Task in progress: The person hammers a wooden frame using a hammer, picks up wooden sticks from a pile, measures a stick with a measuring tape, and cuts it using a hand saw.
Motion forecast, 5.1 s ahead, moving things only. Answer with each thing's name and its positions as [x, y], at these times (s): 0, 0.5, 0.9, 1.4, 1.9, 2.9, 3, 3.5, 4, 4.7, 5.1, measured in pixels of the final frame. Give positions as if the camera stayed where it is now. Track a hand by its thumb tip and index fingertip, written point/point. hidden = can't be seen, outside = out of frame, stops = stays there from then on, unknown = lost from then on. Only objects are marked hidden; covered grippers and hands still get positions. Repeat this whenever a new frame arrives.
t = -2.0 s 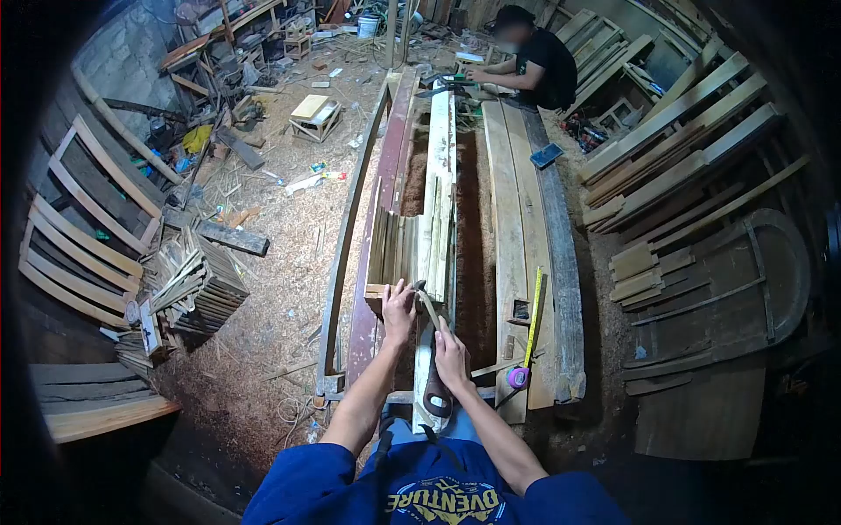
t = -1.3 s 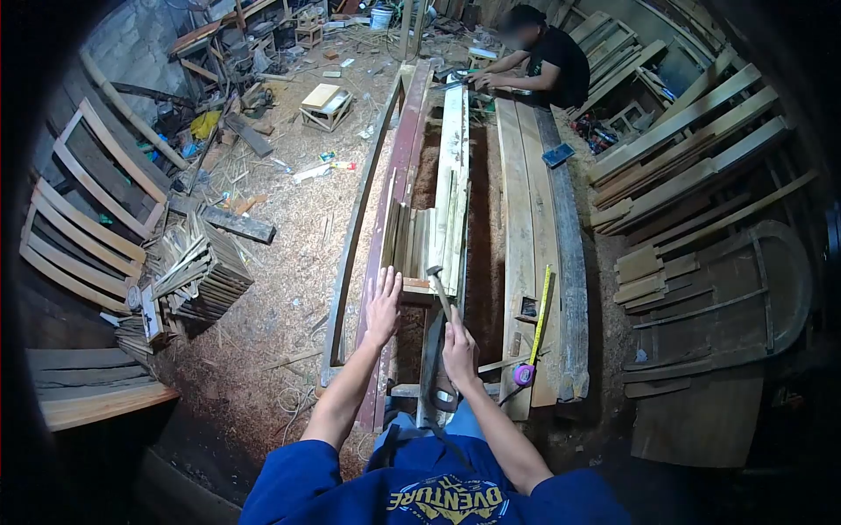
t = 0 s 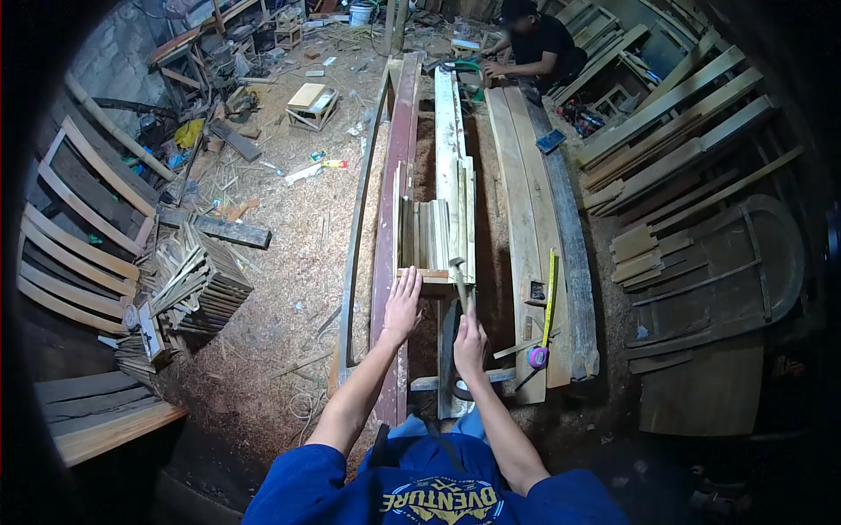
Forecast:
hammer with wooden handle: [461, 287] [468, 279] [466, 285] [461, 287] [450, 289] [446, 286] [450, 286] [465, 284] [456, 292] [484, 271] [475, 285]
right hand: [464, 318]/[472, 298] [469, 311]/[477, 291] [469, 310]/[475, 290] [465, 314]/[469, 294] [461, 316]/[466, 295] [456, 316]/[459, 297] [459, 319]/[462, 301] [471, 315]/[477, 293] [466, 315]/[468, 297] [488, 304]/[494, 282] [475, 319]/[482, 297]

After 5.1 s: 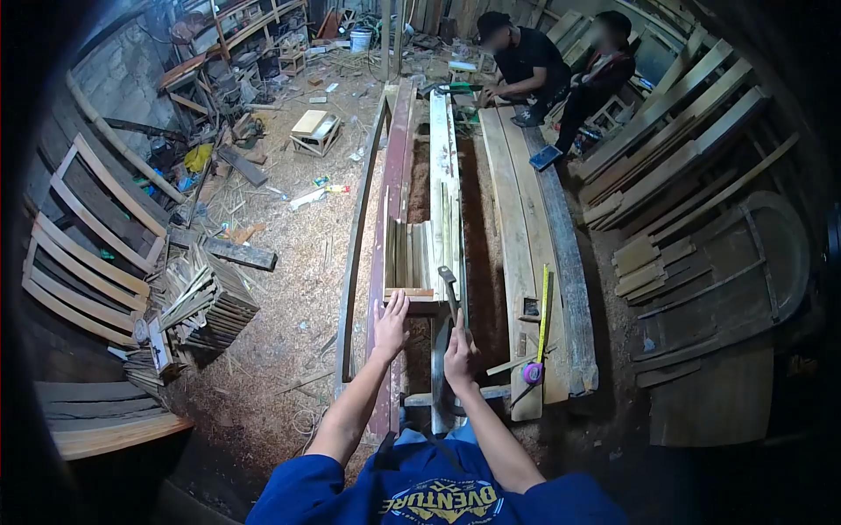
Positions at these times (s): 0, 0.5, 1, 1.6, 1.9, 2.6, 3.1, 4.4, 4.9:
hammer with wooden handle: [452, 299] [452, 302] [445, 315] [479, 329] [489, 353] [578, 341] [574, 314] [542, 325] hidden
left hand: [405, 332]/[406, 297] [407, 332]/[406, 296] [406, 330]/[406, 296] [416, 351]/[418, 328] [429, 376]/[430, 355] [503, 380]/[504, 363] [530, 345]/[530, 330] [447, 374]/[443, 360] [306, 460]/[297, 450]
right hand: [452, 332]/[459, 311] [456, 327]/[459, 304] [451, 334]/[451, 316] [479, 345]/[487, 329] [485, 374]/[497, 357] [560, 363]/[566, 353] [563, 337]/[569, 327] [480, 362]/[477, 350] [350, 437]/[341, 423]

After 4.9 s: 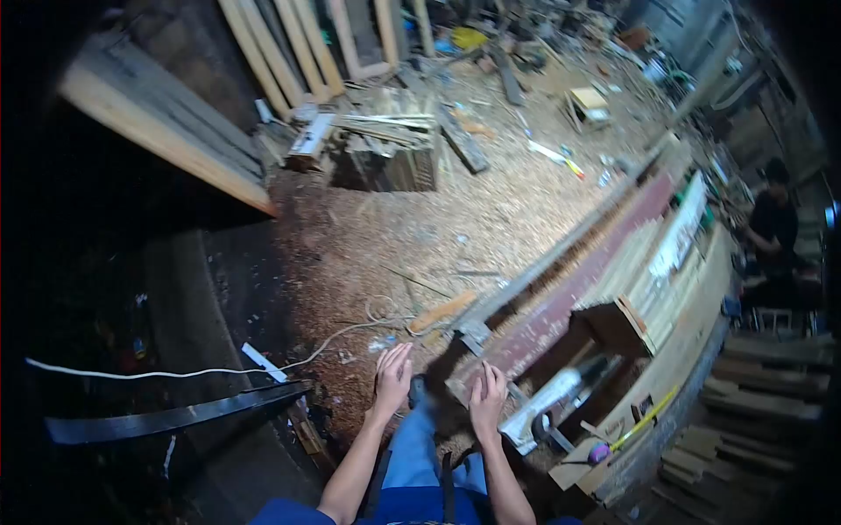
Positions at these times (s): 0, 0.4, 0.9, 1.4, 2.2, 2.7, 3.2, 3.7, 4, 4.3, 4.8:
pale flat wooden stick: hidden hidden [383, 115] [383, 115] [383, 115] [383, 115] [384, 118] [379, 105] [373, 100] [357, 71] [329, 33]
left hand: [409, 361]/[410, 344] [290, 320]/[288, 306] [297, 161]/[298, 158] [306, 88]/[308, 84] [300, 87]/[307, 83] [341, 110]/[346, 106] [367, 113]/[371, 107] [367, 102]/[371, 94] [363, 97]/[366, 92] [346, 73]/[346, 65] [329, 42]/[336, 33]
right hand: [478, 380]/[486, 362] [372, 295]/[371, 265] [353, 146]/[354, 131] [348, 83]/[351, 73] [323, 97]/[332, 90] [363, 116]/[370, 110] [386, 115]/[388, 112] [379, 105]/[384, 103] [374, 102]/[379, 97] [366, 75]/[377, 71] [347, 54]/[349, 45]

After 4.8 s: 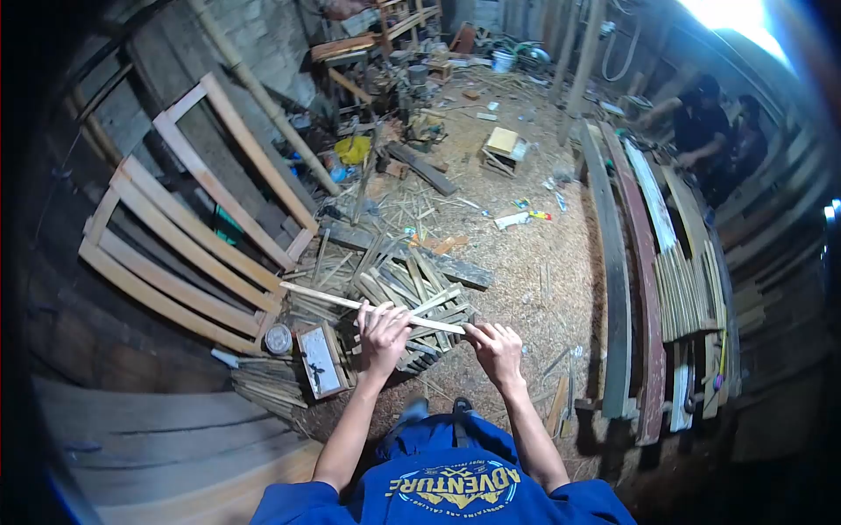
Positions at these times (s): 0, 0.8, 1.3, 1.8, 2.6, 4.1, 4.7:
pale flat wooden stick: [392, 314] [517, 338] [647, 360] [696, 341] [703, 303] [708, 295] [712, 299]
left hand: [405, 328]/[412, 313] [520, 378]/[532, 368] [636, 390]/[652, 383] [685, 372]/[701, 365] [706, 329]/[714, 318] [716, 320]/[717, 308] [716, 320]/[718, 307]
right hand: [468, 338]/[464, 327] [535, 419]/[546, 403] [645, 429]/[662, 412] [690, 402]/[701, 394] [708, 349]/[715, 337] [715, 339]/[718, 330] [718, 336]/[722, 326]

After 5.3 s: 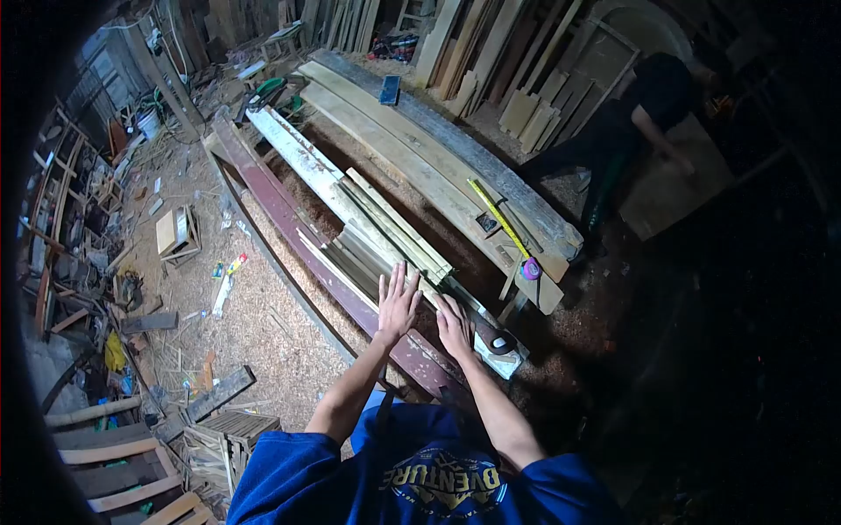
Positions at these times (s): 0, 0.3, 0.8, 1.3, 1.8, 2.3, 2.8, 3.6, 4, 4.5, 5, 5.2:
pale flat wooden stick: [394, 249] [406, 298] [435, 369] [440, 409] [468, 416] [464, 399] [465, 403] [443, 391] [450, 394] [449, 393] [449, 385] [448, 385]
hand saw with brown handle: [480, 323] [480, 323] [480, 323] [480, 323] [480, 323] [480, 323] [480, 323] [467, 313] [476, 320] [466, 309] stops
left hand: [421, 292]/[417, 269] [435, 330]/[449, 315] [476, 371]/[477, 361] [478, 418]/[481, 407] [508, 425]/[511, 415] [485, 397]/[484, 384] [483, 399]/[482, 385] [461, 383]/[459, 369] [460, 392]/[460, 376] [460, 395]/[458, 379] [469, 382]/[464, 369] [465, 382]/[454, 373]
right hand: [441, 314]/[438, 294] [476, 350]/[480, 336] [512, 360]/[511, 351] [511, 401]/[507, 394] [542, 407]/[537, 401] [507, 360]/[508, 355] [505, 360]/[505, 357] [470, 336]/[467, 329] [501, 357]/[492, 340] [490, 340]/[480, 329] [497, 360]/[490, 354] [496, 358]/[490, 354]

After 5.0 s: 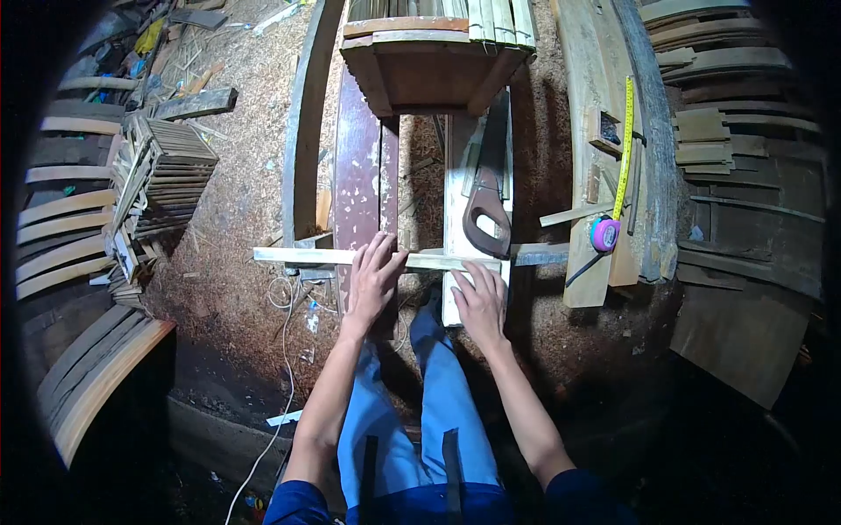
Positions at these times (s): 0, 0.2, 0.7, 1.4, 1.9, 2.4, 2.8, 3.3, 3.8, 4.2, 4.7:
pink tape measure with yellow blade: [605, 234] [605, 234] [605, 234] [601, 232] [580, 305] [455, 293] [444, 290] [458, 278] [461, 272] stops
left hand: [393, 277]/[404, 253] [388, 272]/[386, 244] [370, 276]/[367, 246] [576, 257]/[580, 237] [547, 275]/[555, 240] [381, 319]/[363, 290] [342, 306]/[328, 279] [376, 281]/[376, 256] [378, 274]/[382, 250] [384, 270]/[384, 249] [396, 268]/[395, 249]
right hand: [457, 290]/[456, 270] [459, 283]/[458, 271] [451, 284]/[454, 270] [595, 233]/[624, 214] [575, 311]/[611, 275] [444, 312]/[434, 283] [429, 308]/[418, 281] [447, 295]/[435, 268] [457, 288]/[445, 262] [461, 279]/[456, 249] [465, 281]/[455, 252]

